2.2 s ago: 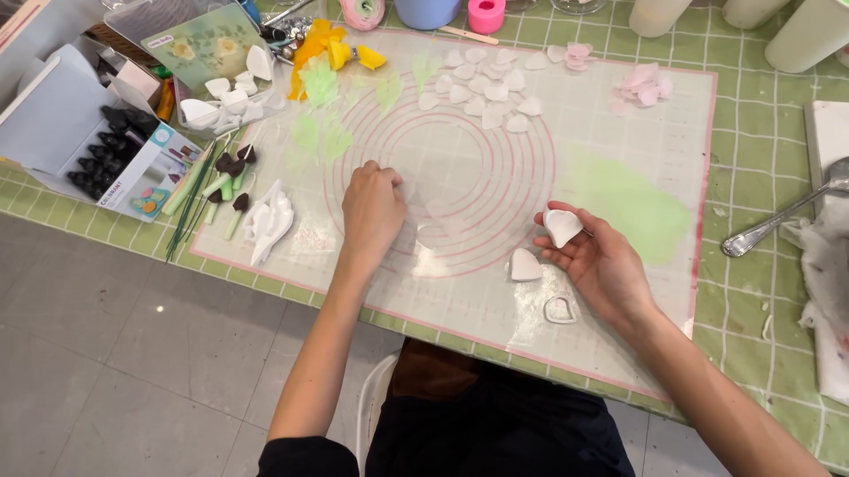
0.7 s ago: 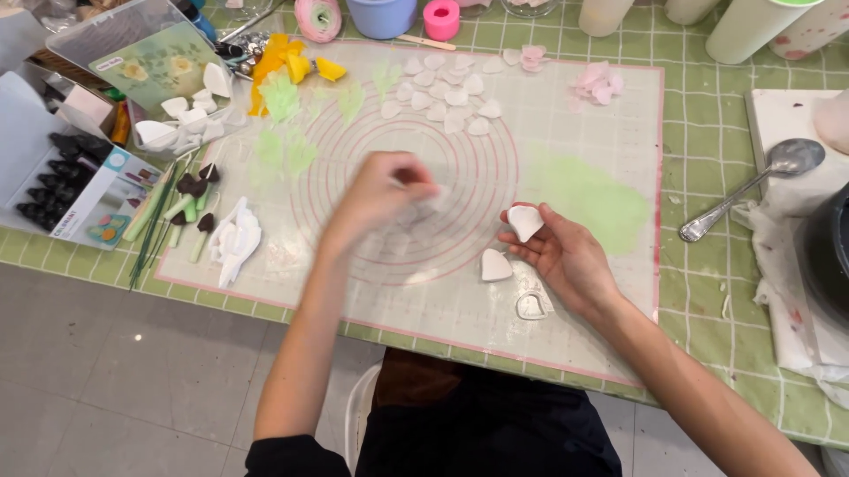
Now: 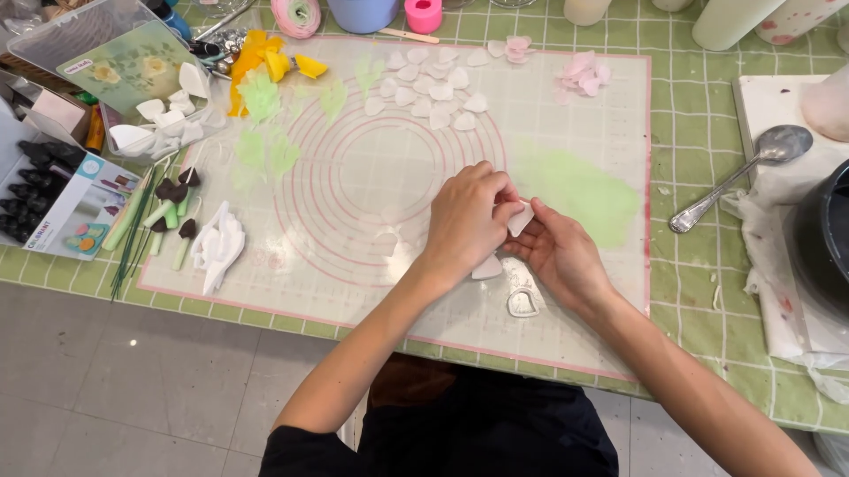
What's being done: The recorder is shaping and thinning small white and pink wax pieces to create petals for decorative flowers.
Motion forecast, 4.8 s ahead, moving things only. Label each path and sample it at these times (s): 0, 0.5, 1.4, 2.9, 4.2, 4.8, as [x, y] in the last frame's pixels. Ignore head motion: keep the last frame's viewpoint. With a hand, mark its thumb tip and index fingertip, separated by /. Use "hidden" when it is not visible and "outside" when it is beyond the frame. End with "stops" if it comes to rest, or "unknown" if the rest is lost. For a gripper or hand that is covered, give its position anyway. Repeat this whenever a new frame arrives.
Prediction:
white petal mold, pressing half: [487, 268] [487, 268] [513, 214] [529, 216] [514, 220] [515, 218]
left hand: [521, 206]/[508, 205] [485, 230]/[481, 224] [525, 227]/[505, 199] [537, 224]/[517, 192] [516, 220]/[509, 206] [528, 246]/[520, 196]
right hand: [541, 202]/[511, 209] [545, 199]/[510, 198] [535, 204]/[505, 198] [535, 227]/[522, 203] [529, 223]/[509, 210] [536, 210]/[510, 195]

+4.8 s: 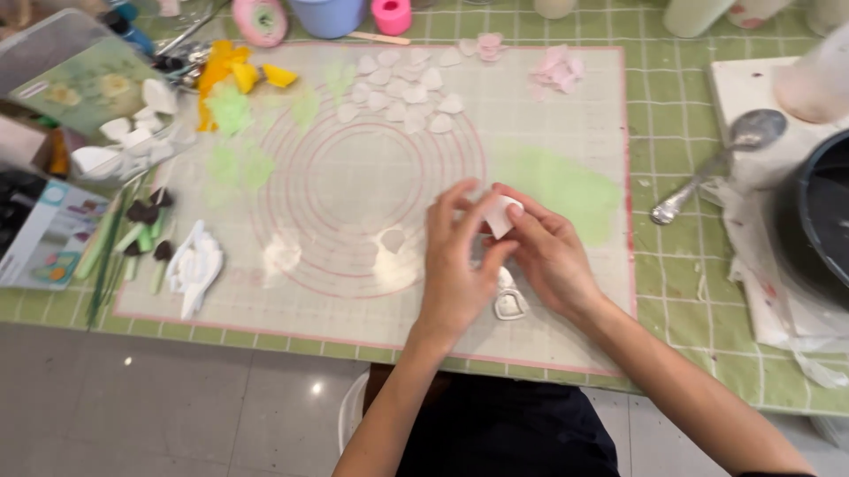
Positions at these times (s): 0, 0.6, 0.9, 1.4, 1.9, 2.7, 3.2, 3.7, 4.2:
white petal mold, pressing half: [496, 216] [456, 249] [466, 265] stops
left hand: [511, 244]/[500, 193] [465, 264]/[447, 233] [464, 239]/[460, 223] [500, 238]/[491, 221] [499, 241]/[486, 229] [388, 115]/[385, 119] [368, 105]/[371, 101] [365, 146]/[374, 132] [365, 147]/[373, 128]
right hand: [518, 206]/[493, 191] [532, 205]/[489, 198] [540, 210]/[494, 214] [539, 213]/[513, 219] [518, 225]/[505, 222] [529, 203]/[511, 200] [525, 208]/[507, 210] [519, 209]/[503, 217] [520, 210]/[504, 217]

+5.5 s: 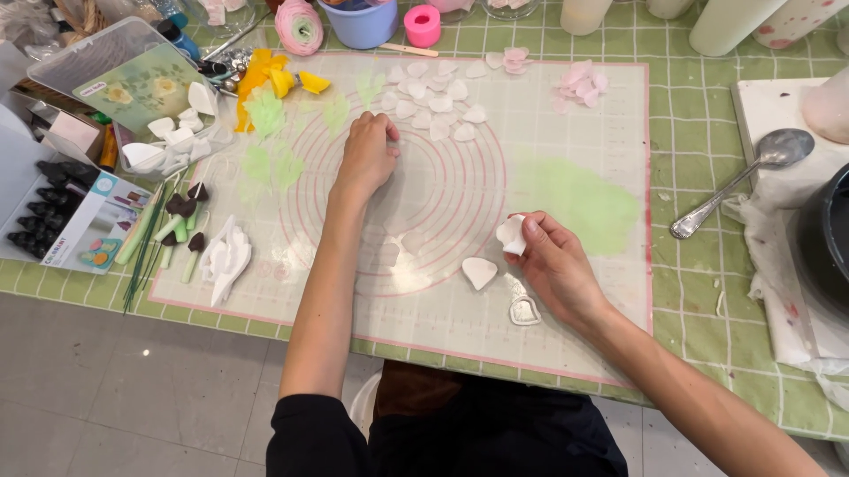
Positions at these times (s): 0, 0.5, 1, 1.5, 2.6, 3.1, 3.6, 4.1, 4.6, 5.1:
left hand: [389, 155]/[392, 140] [412, 135]/[399, 128] [401, 116]/[404, 111] [400, 150]/[406, 135] [397, 152]/[405, 133] [397, 148]/[410, 136] [399, 148]/[412, 135] [409, 146]/[414, 141] [409, 146]/[416, 138] [405, 149]/[409, 140]

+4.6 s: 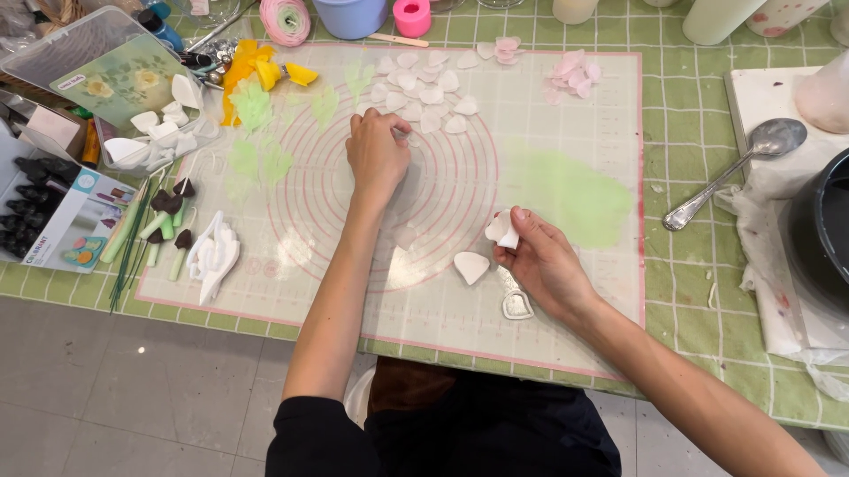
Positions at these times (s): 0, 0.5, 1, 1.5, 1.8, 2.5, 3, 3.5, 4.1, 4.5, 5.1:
white petal mold, concave half: [503, 229] [503, 230] [503, 233] [501, 234] [506, 231] [500, 225] [505, 236] [497, 241] [487, 247] [484, 247] [488, 240]
left hand: [399, 142]/[406, 134] [396, 145]/[399, 137] [410, 146]/[406, 144] [403, 140]/[401, 140] [411, 136]/[410, 135] [730, 132]/[733, 120] [749, 182]/[762, 174] [602, 178]/[578, 183] [316, 280]/[314, 258] [319, 282]/[312, 254] [467, 254]/[459, 244]
right hand: [521, 210]/[500, 225] [523, 210]/[503, 223] [523, 211]/[502, 224] [520, 213]/[503, 226] [524, 212]/[505, 225] [526, 213]/[513, 225] [531, 220]/[498, 223] [520, 237]/[497, 230] [507, 227]/[474, 231] [506, 231]/[473, 234] [513, 226]/[475, 221]

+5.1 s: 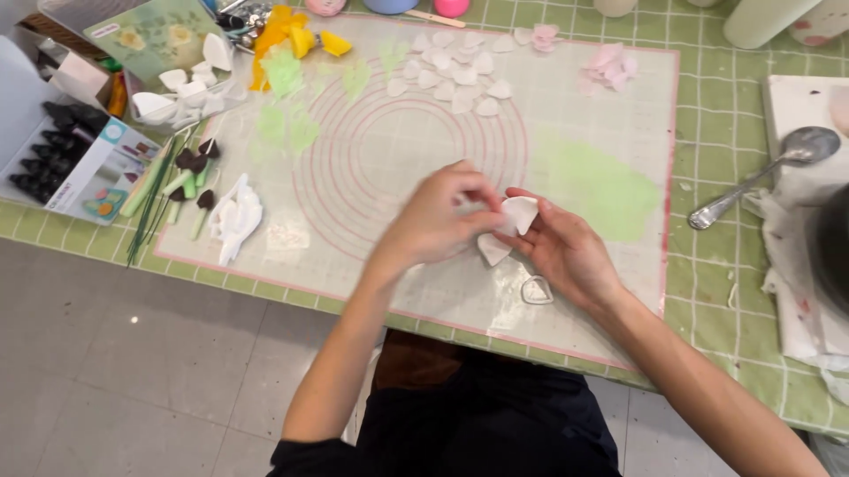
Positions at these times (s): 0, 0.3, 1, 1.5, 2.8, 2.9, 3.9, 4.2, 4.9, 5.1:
white petal mold, concave half: [520, 213] [529, 217] [536, 203] [537, 203] [545, 225] [544, 225] [553, 215] [559, 213] [545, 208] [549, 194]
white petal mold, pressing half: [494, 249] [494, 249] [494, 249] [531, 206] [548, 223] [546, 223] [553, 211] [560, 209] [544, 203] [550, 191]
thin white wax petal: [509, 216] [526, 217] [536, 203] hidden hidden hidden hidden hidden hidden hidden
left hand: [500, 222]/[493, 213] [527, 211]/[518, 209] [510, 197]/[497, 173] [542, 227]/[523, 194] [518, 209]/[534, 199] [516, 209]/[533, 200] [564, 209]/[547, 199] [578, 212]/[554, 198] [558, 197]/[545, 194] [564, 191]/[552, 183]
right hand: [547, 200]/[508, 194] [551, 202]/[513, 199] [565, 190]/[526, 185] [573, 182]/[526, 183] [537, 226]/[533, 207] [536, 227]/[531, 208] [572, 215]/[552, 203] [577, 208]/[554, 209] [569, 201]/[547, 193] [576, 192]/[553, 179]

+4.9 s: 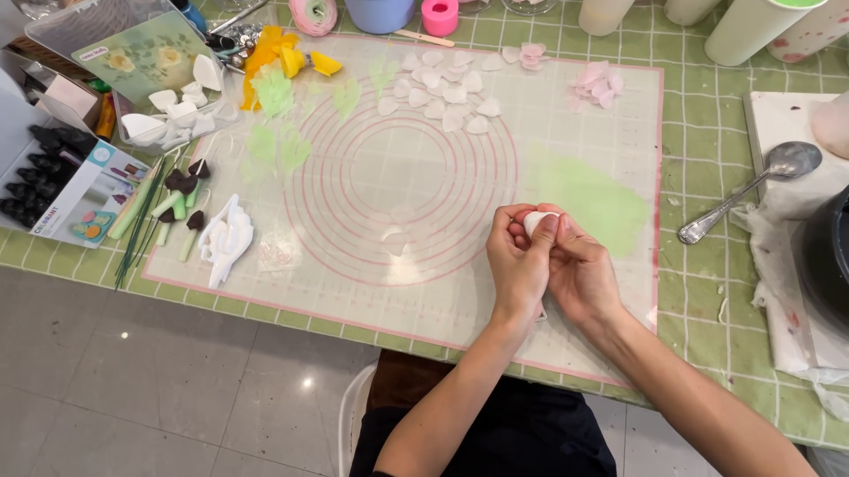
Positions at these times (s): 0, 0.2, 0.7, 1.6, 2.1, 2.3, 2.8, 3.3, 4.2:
white petal mold, concave half: [539, 225] [543, 211] [542, 206] [539, 227] [544, 232] [545, 230] [534, 222] [529, 214] [521, 220]
white petal mold, pressing half: [537, 220] [543, 207] [540, 204] [489, 293] stops
thin white wax petal: hidden hidden hidden [539, 227] [537, 230] [532, 230] [492, 200] [431, 117] [431, 117]
left hand: [552, 215]/[539, 211] [557, 209]/[544, 200] [548, 224]/[539, 186] [525, 233]/[519, 209] [539, 243]/[530, 214] [549, 249]/[523, 222] [483, 205]/[482, 202] [382, 190]/[386, 184] [358, 226]/[369, 206]
right hand: [562, 218]/[540, 210] [568, 210]/[545, 196] [566, 207]/[535, 190] [567, 222]/[530, 217] [561, 228]/[545, 226] [555, 230]/[542, 228] [546, 220]/[533, 210] [553, 207]/[525, 198] [548, 216]/[514, 207]

